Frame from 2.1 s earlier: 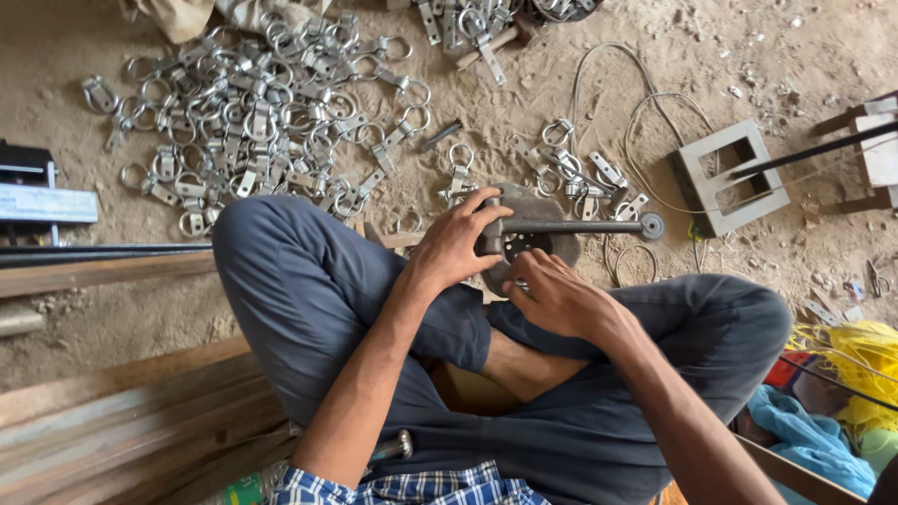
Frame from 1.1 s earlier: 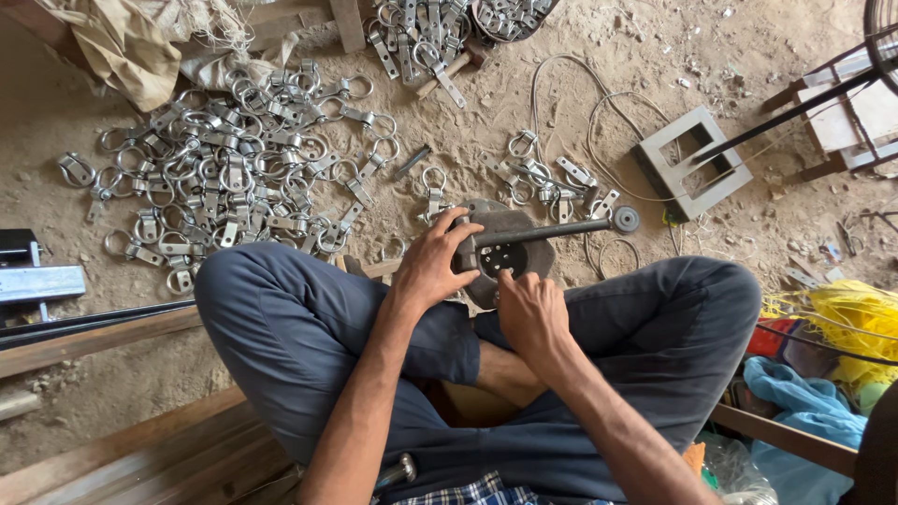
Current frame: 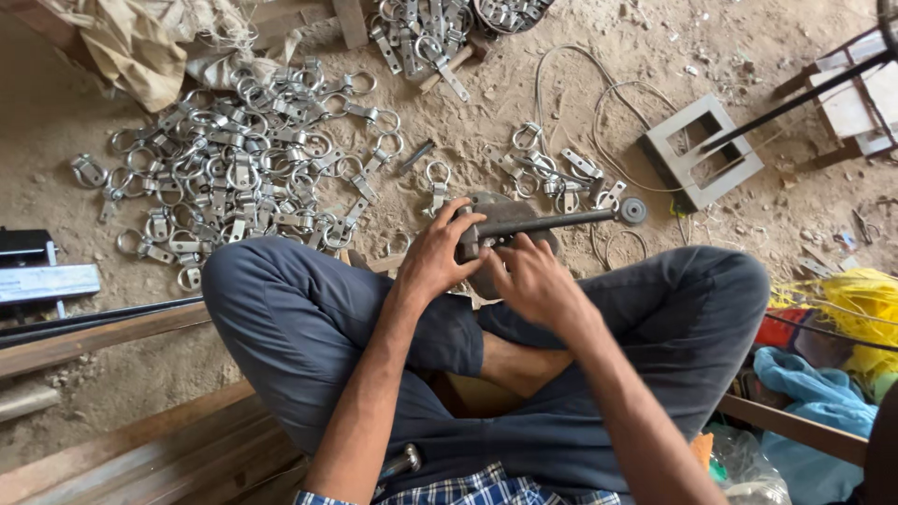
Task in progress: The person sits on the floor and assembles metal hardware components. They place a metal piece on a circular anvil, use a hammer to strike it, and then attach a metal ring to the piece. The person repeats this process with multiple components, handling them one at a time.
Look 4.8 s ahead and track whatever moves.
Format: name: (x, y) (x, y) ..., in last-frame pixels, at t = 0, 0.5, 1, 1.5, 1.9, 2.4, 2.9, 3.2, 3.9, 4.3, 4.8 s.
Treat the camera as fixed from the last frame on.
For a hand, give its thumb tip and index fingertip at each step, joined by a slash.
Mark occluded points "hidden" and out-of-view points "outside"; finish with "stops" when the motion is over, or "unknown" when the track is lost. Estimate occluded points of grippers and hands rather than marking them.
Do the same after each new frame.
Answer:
steel hammer with dark handle: (528, 226) (531, 225) (530, 226) (522, 227) (526, 229) (528, 230) (534, 229) (467, 212) (390, 173) (418, 186) (413, 164)
hexagonal iron anvil block: (508, 238) (508, 238) (508, 238) (508, 238) (508, 238) (508, 238) (508, 238) (508, 238) (508, 238) (502, 259) (496, 240)
metal strap with ring shackle: (490, 243) (492, 245) (512, 279) (516, 292) (519, 289) (522, 298) (617, 254) (719, 169) (594, 207) (577, 209) (565, 215)
left hand: (479, 265)/(481, 216) (481, 266)/(483, 218) (481, 266)/(480, 217) (477, 267)/(476, 219) (482, 267)/(480, 222) (485, 266)/(481, 222) (493, 256)/(488, 221) (466, 217)/(464, 206) (432, 212)/(417, 214) (477, 245)/(442, 243) (471, 234)/(434, 227)
right hand: (488, 256)/(493, 256) (493, 251)/(500, 259) (487, 281)/(497, 260) (520, 318)/(509, 264) (526, 303)/(524, 273) (526, 320)/(524, 302) (658, 232)/(654, 248) (766, 221)/(753, 199) (553, 247)/(591, 230) (541, 264)/(566, 245) (538, 238)/(558, 213)

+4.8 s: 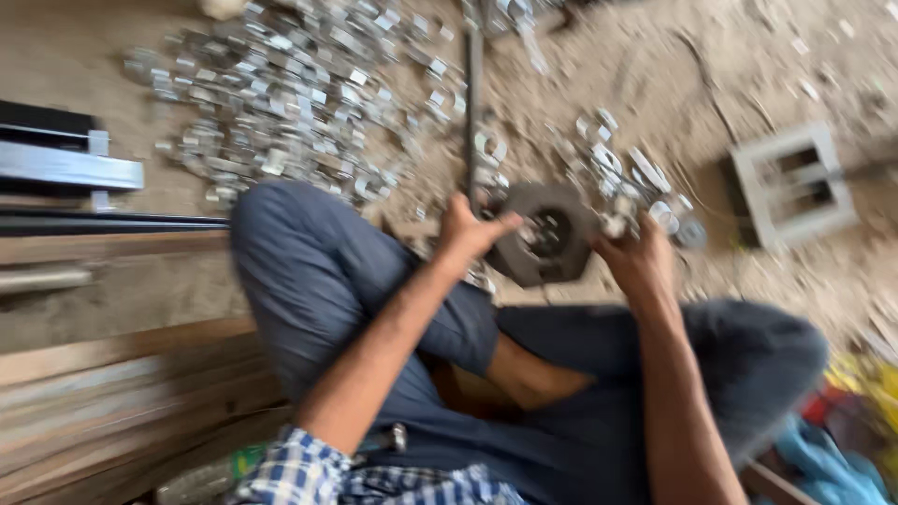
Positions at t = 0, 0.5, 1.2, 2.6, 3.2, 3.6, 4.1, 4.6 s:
steel hammer with dark handle: (473, 133) (454, 137) (441, 158) (447, 176) (454, 168) (448, 170) (465, 146) (472, 144)
metal strap with ring shackle: (624, 222) (615, 210) (616, 231) (601, 219) (607, 231) (658, 200) (630, 216) (626, 221)
left hand: (517, 219)/(481, 203) (506, 213)/(472, 205) (502, 210)/(479, 216) (503, 203)/(486, 215) (508, 203)/(489, 218) (495, 192)/(484, 217) (485, 206)/(480, 216) (494, 207)/(486, 215)
right hand: (589, 239)/(617, 218) (585, 224)/(608, 215) (578, 246)/(604, 236) (558, 224)/(579, 217) (560, 244)/(587, 240) (641, 206)/(645, 211) (569, 235)/(612, 227) (576, 240)/(614, 241)

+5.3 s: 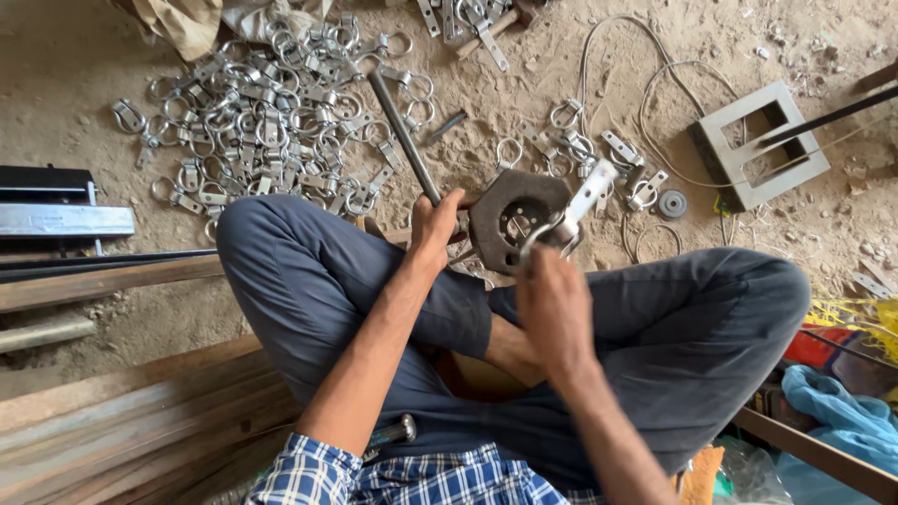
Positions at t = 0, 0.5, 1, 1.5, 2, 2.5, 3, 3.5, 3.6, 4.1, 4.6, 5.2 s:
steel hammer with dark handle: (414, 157) (408, 150) (394, 154) (411, 137) (525, 287) (599, 287) (670, 261) (618, 243) (617, 237) (605, 239) (600, 241) (690, 273)
metal strap with ring shackle: (572, 217) (529, 235) (516, 240) (522, 235) (522, 235) (522, 235) (522, 235) (517, 234) stops
steel punch with mushroomed head: (389, 433) (389, 433) (389, 433) (389, 433) (389, 433) (389, 433) (381, 431) (418, 232) (432, 228) (438, 218) (446, 217) (433, 217)
left hand: (458, 192)/(452, 209) (454, 191)/(451, 207) (432, 184)/(440, 203) (455, 194)/(438, 185) (493, 273)/(488, 228) (377, 420)/(378, 394) (376, 445)/(375, 419) (448, 242)/(429, 236) (459, 236)/(432, 223) (455, 220)/(437, 218) (454, 223)/(436, 211) (452, 216)/(428, 204)
right hand: (524, 265)/(532, 262) (566, 252)/(572, 216) (580, 244)/(591, 229) (590, 246)/(587, 211) (534, 299)/(552, 266) (611, 297)/(597, 290) (632, 248)/(649, 253) (591, 243)/(604, 236) (591, 241)/(603, 233) (571, 236)/(583, 237) (577, 240)/(585, 240) (652, 270)/(659, 273)

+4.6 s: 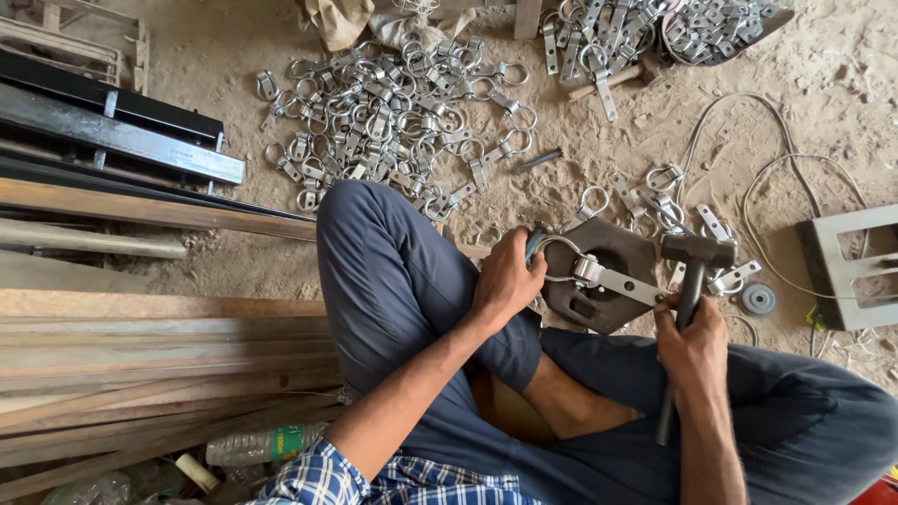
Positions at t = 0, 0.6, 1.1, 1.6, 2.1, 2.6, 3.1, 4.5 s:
steel hammer with dark handle: (686, 311) (786, 371) (864, 457) (801, 444) (794, 440) (795, 435) (836, 453) (748, 321)
metal strap with ring shackle: (596, 274) (599, 276) (611, 269) (611, 269) (611, 269) (611, 269) (611, 269) (629, 279)
steel punch with mushroomed head: (533, 245) (524, 242) (518, 241) (611, 258) (596, 272) (613, 267) (646, 284) (683, 300)
left hand: (540, 252)/(526, 237) (543, 246)/(523, 228) (529, 232)/(526, 242) (634, 273)/(636, 243) (635, 282)/(640, 257) (643, 283)/(656, 260) (657, 297)/(666, 269) (635, 301)/(656, 263)
right hand: (661, 304)/(670, 306) (742, 355)/(749, 362) (755, 390)/(795, 398) (773, 434)/(827, 450) (768, 430)/(815, 447) (769, 426)/(813, 445) (775, 437)/(815, 458) (709, 296)/(732, 307)

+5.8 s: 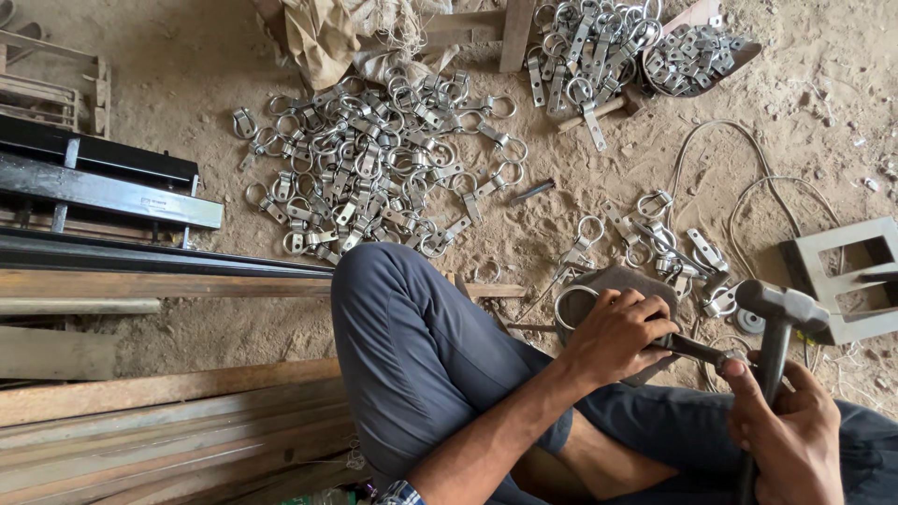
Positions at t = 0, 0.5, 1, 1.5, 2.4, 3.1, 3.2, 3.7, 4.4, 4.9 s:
steel hammer with dark handle: (770, 372) (762, 366) (750, 360) (758, 361) (745, 378) (751, 383) (751, 381) (741, 373) (743, 366) (775, 384)
metal strap with ring shackle: (615, 320) (613, 317) (611, 318) (605, 319) (594, 323) (600, 322) (601, 321) (598, 319) (614, 321) (627, 322)
steel punch with mushroomed head: (695, 349) (694, 349) (688, 348) (679, 345) (668, 341) (676, 341) (677, 341) (670, 337) (664, 340) (702, 345)
left hand: (663, 357)/(673, 331) (662, 358)/(672, 330) (665, 360)/(668, 332) (653, 356)/(662, 333) (657, 352)/(663, 327) (657, 355)/(662, 330) (658, 353)/(662, 330) (656, 348)/(661, 324) (661, 351)/(661, 325) (650, 351)/(656, 312)
right hand: (729, 363)/(741, 371) (725, 367)/(742, 371) (714, 364)/(731, 373) (719, 360)/(731, 374) (714, 354)/(723, 353) (717, 357)/(723, 361) (718, 355)/(722, 359) (713, 351)/(722, 348) (709, 354)/(712, 350) (744, 357)/(753, 363)

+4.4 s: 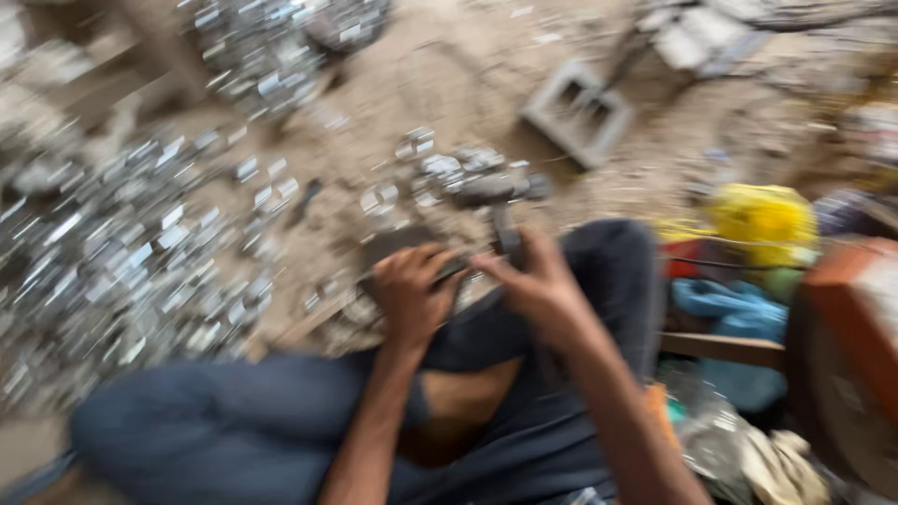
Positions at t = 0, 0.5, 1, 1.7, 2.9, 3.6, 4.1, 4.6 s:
steel hammer with dark handle: (511, 250) (538, 247) (524, 252) (517, 251) (539, 319) (756, 353) (606, 373) (624, 372)
metal strap with ring shackle: (415, 276) (419, 274) (407, 277) (392, 283) (397, 284) (397, 284) (397, 284) (418, 272)
steel punch with mushroomed head: (455, 267) (484, 249) (477, 254) (470, 256) (475, 253) (469, 255) (446, 243) (373, 264)
left hand: (465, 273)/(452, 253) (461, 277)/(443, 244) (471, 272)/(459, 245) (482, 266)/(473, 238) (483, 261)/(474, 240) (482, 264)/(470, 242) (449, 258)/(437, 244) (404, 272)/(406, 256)
right hand: (480, 261)/(490, 250) (504, 244)/(521, 239) (488, 252)/(505, 237) (482, 253)/(498, 237) (530, 301)/(513, 311) (517, 313)/(532, 316) (614, 372)/(583, 385) (631, 361)/(613, 384)

